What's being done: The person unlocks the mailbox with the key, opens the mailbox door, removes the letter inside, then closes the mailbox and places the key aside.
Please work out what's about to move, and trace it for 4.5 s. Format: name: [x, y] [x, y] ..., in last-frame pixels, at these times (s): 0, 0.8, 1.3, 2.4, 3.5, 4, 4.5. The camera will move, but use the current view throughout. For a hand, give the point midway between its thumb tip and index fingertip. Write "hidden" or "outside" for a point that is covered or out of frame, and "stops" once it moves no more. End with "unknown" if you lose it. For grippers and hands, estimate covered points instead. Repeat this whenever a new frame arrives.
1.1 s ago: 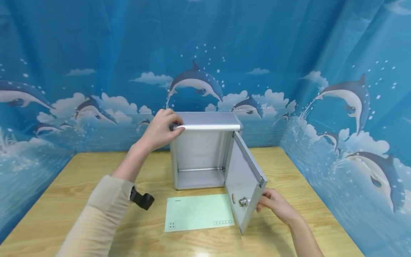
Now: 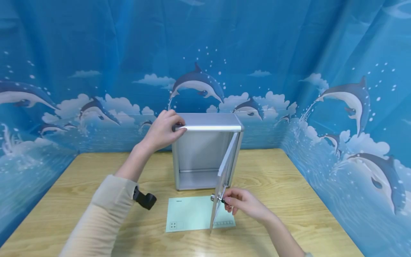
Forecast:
mailbox door with printed poster: [223, 179] [211, 171] [207, 166] [207, 163] stops
small key with black head: [223, 201] [201, 188] [194, 179] [189, 165] [188, 165] [188, 169] [187, 169]
right hand: [223, 201] [200, 190] [192, 181] [186, 171] [190, 173] [186, 172] [186, 173]

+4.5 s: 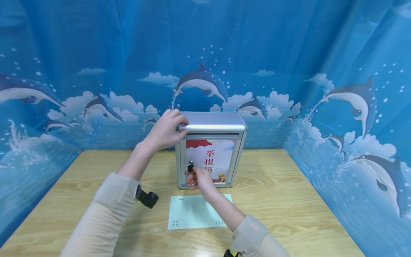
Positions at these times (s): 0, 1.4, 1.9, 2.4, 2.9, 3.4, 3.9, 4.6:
small key with black head: [190, 168] [192, 166] [189, 175] [212, 189] [240, 197] [243, 207] [240, 208] hidden
right hand: [188, 172] [188, 172] [190, 182] [216, 195] [241, 203] [243, 210] [243, 214] unknown

